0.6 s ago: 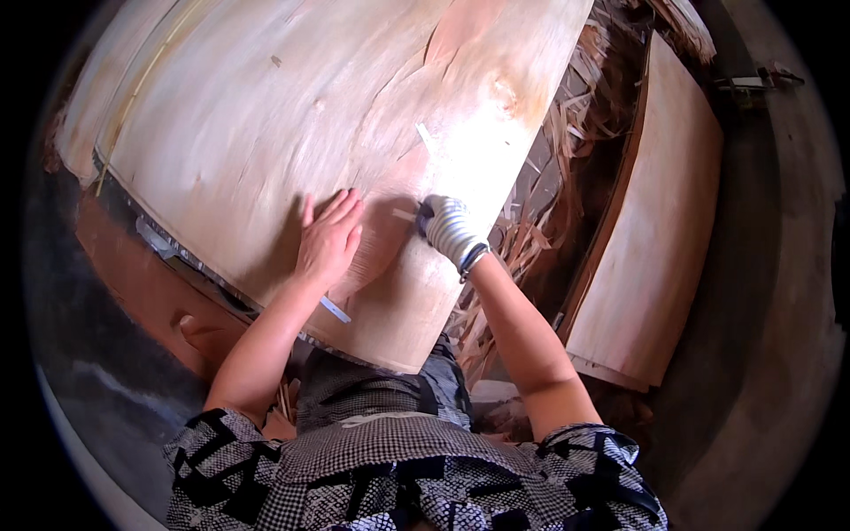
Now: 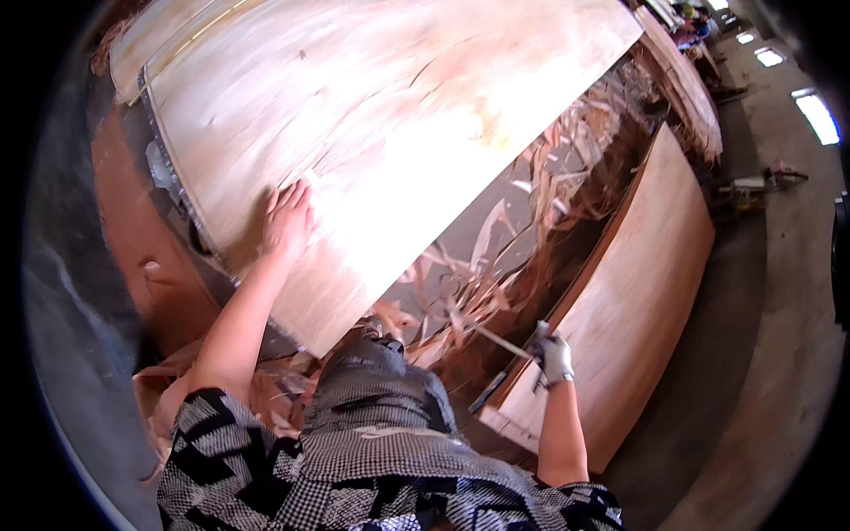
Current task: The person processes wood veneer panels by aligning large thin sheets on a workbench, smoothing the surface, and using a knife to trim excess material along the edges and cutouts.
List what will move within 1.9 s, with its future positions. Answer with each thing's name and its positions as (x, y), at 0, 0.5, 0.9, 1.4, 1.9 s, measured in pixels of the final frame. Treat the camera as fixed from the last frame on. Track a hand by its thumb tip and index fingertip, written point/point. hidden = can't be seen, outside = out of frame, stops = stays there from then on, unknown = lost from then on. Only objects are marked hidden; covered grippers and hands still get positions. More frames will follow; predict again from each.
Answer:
small trimming knife: (541, 335) (518, 123) (434, 101) (470, 105) (516, 63)
long white tape strip: (499, 340) (568, 179) (478, 131) (505, 140) (526, 105)
left hand: (311, 201)/(310, 184) (313, 199)/(311, 188) (415, 105)/(410, 85) (440, 117)/(436, 101) (473, 68)/(468, 55)
right hand: (547, 334)/(545, 332) (528, 127)/(524, 123) (430, 98)/(441, 102) (474, 100)/(474, 102) (510, 62)/(511, 66)

